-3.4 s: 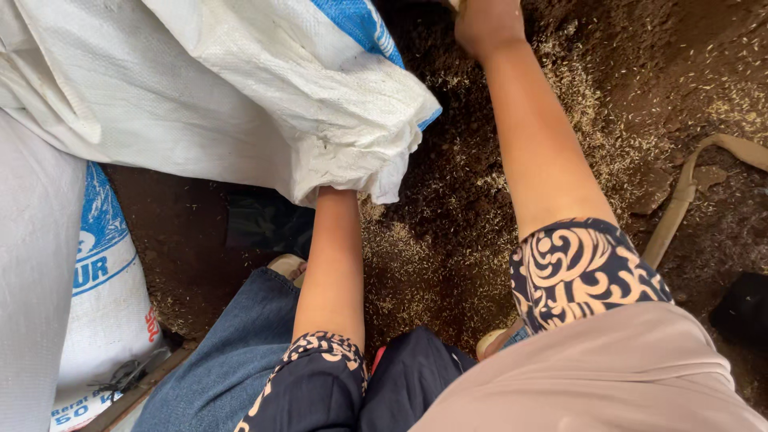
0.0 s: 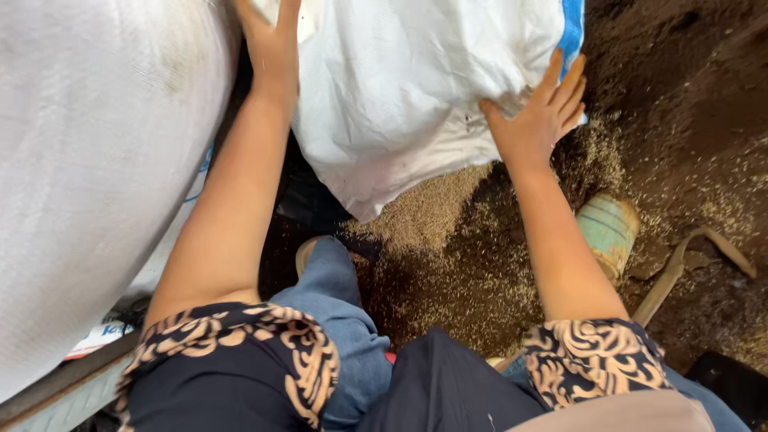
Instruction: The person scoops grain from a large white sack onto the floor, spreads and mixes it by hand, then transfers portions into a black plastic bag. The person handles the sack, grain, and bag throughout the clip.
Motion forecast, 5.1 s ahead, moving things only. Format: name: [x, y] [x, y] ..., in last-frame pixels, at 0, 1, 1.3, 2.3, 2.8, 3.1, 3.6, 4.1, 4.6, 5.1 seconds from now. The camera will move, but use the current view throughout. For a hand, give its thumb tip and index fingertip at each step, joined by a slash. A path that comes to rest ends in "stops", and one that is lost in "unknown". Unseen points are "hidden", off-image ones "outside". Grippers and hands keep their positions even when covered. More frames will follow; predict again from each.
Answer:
white woven sack with blue edge: [420, 84] [436, 105] [423, 101] [440, 133] [440, 133] [440, 133] [440, 133] [412, 47] [412, 43] [407, 50]
flat black plastic bag: [312, 206] [312, 206] [312, 206] [358, 230] [380, 234] [315, 230] [306, 217] stops
pile of grain husks: [420, 212] [420, 212] [431, 211] [462, 206] [483, 207] [461, 208] [458, 193] [435, 189] stops
left hand: outside [408, 136]/[405, 114] [389, 148]/[386, 145] [334, 232]/[352, 201] [368, 227]/[374, 212] [294, 216]/[303, 204] [427, 232]/[433, 215] [435, 120]/[422, 101] [414, 115]/[403, 99] [365, 105]/[347, 79]
right hand: [482, 99]/[565, 44] [635, 115]/[668, 109] [492, 184]/[483, 175] [425, 239]/[399, 219] [410, 242]/[411, 230] [513, 212]/[514, 203] [502, 185]/[514, 166] [469, 181]/[477, 148] [467, 123]/[477, 99] [500, 186]/[502, 164]

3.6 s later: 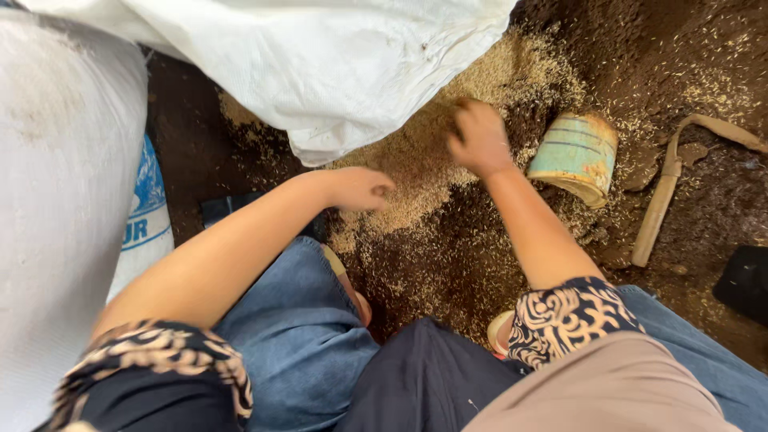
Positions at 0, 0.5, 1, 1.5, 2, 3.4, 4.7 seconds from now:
white woven sack with blue edge: [336, 60] [299, 19] [300, 16] [278, 23] [321, 51] stops
pile of grain husks: [426, 156] [404, 158] [404, 159] [400, 160] [437, 146] [448, 170] [453, 178]
left hand: [380, 203]/[387, 184] [359, 88]/[342, 73] [340, 90]/[326, 77] [274, 95]/[250, 74] [360, 176]/[326, 176] [422, 160]/[392, 169] [369, 160]/[332, 172]
right hand: [449, 134]/[456, 111] [414, 140]/[416, 104] [396, 81]/[402, 54] [451, 136]/[449, 113] [541, 117]/[549, 104] [506, 128]/[521, 135] [605, 112]/[600, 111]

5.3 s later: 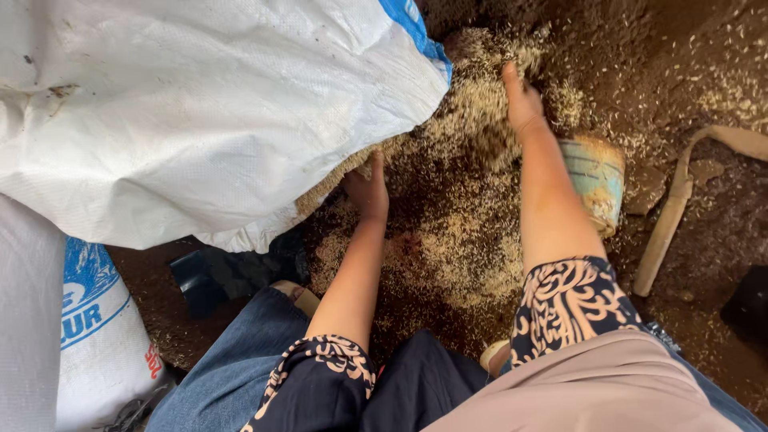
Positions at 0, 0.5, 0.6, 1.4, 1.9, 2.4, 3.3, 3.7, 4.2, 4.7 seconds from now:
pile of grain husks: [456, 162] [458, 160] [467, 158] [456, 177] [471, 164] [460, 187] [479, 198] [490, 154] [450, 168] [447, 179]
left hand: [380, 151]/[358, 163] [413, 170]/[415, 166] [425, 172]/[426, 170] [391, 154]/[367, 161] [410, 151]/[389, 146] [383, 151]/[364, 167] [443, 154]/[425, 131] [424, 168]/[419, 142] [401, 200]/[396, 178] [367, 195]/[337, 191]
right hand: [513, 61]/[528, 75] [489, 84]/[489, 80] [482, 102]/[486, 100] [482, 100]/[492, 104] [486, 114]/[493, 91] [486, 63]/[513, 51] [496, 119]/[494, 118] outside/[421, 420] outside [511, 195]/[519, 198]

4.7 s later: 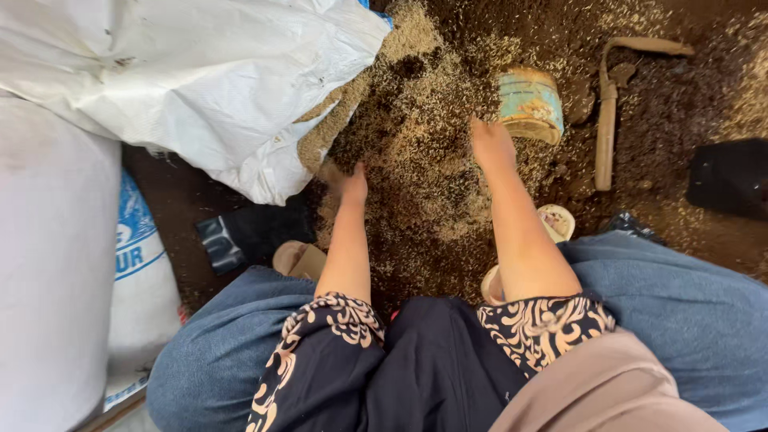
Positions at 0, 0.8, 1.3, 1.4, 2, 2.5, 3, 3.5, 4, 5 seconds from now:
stained green plastic scoop: [529, 106] [529, 106] [558, 94] [570, 63] [555, 50] stops
pile of grain husks: [426, 132] [445, 108] [455, 135] [455, 135] [458, 130] [450, 123] [443, 133] [434, 127] [445, 131] [443, 150]
left hand: [362, 165]/[337, 168] [413, 124]/[392, 136] [381, 163]/[357, 167] [379, 164]/[352, 168] [384, 148]/[362, 154] [405, 141]/[405, 141] [366, 177]/[345, 190] [406, 139]/[399, 140] [380, 124]/[360, 140] [388, 137]/[370, 149]
right hand: [474, 120]/[485, 132] [470, 111]/[490, 117] [559, 115]/[550, 121] [572, 91]/[567, 88] [522, 126]/[537, 128] [492, 105]/[493, 111] [498, 157]/[514, 162] [462, 124]/[476, 131] [464, 85]/[488, 81] [430, 44]/[445, 57]

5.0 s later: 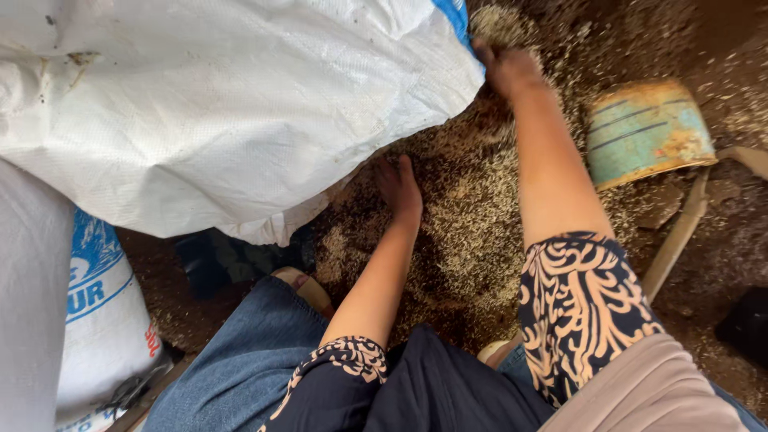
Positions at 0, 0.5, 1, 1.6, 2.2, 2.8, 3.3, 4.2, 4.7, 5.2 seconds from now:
pile of grain husks: [468, 180] [469, 154] [485, 165] [482, 150] [488, 181] [478, 175] [488, 181] [469, 160] [488, 182] [474, 193]
left hand: [407, 156]/[380, 156] [428, 137]/[422, 129] [390, 171]/[355, 170] [420, 150]/[423, 151] [400, 156]/[361, 168] [411, 150]/[407, 148] [435, 151]/[423, 146] [412, 125]/[407, 120] [410, 145]/[408, 149] [412, 146]/[375, 145]
right hand: [483, 48]/[494, 63] [489, 114]/[483, 104] [561, 154]/[580, 152] [535, 146]/[527, 136] [568, 85]/[588, 72] [511, 121]/[517, 113] [530, 117]/[521, 105] [487, 77]/[491, 78] [545, 90]/[524, 99] [506, 103]/[514, 94]

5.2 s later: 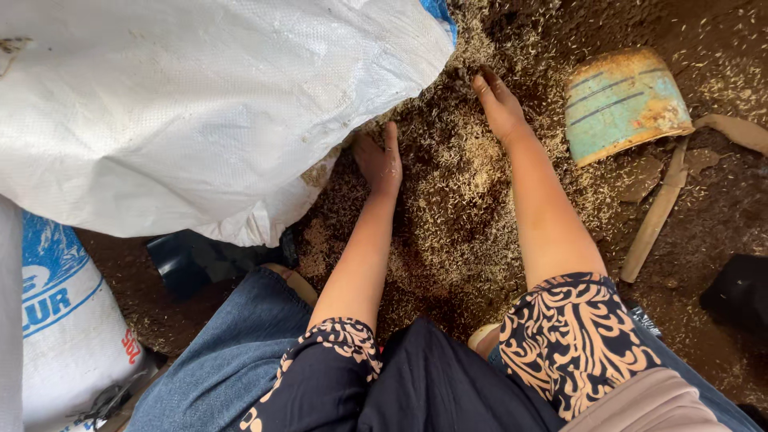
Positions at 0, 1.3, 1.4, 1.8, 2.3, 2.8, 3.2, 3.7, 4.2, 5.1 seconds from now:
pile of grain husks: [456, 168] [449, 153] [448, 155] [456, 163] [463, 143] [462, 145] [454, 168] [446, 163] [442, 167] [431, 158]
left hand: [391, 123]/[355, 126] [415, 179]/[397, 155] [409, 170]/[401, 155] [362, 172]/[336, 169] [394, 158]/[370, 167] [414, 157]/[403, 139] [371, 191]/[338, 197] [407, 172]/[384, 179] [376, 209]/[358, 213] [365, 193]/[338, 176]
right hand: [481, 72]/[491, 65] [461, 203]/[454, 163] [468, 189]/[461, 160] [532, 166]/[547, 152] [513, 154]/[511, 156] [502, 141]/[501, 141] [499, 209]/[525, 213] [484, 171]/[488, 171] [488, 225]/[492, 235] [497, 199]/[499, 195]

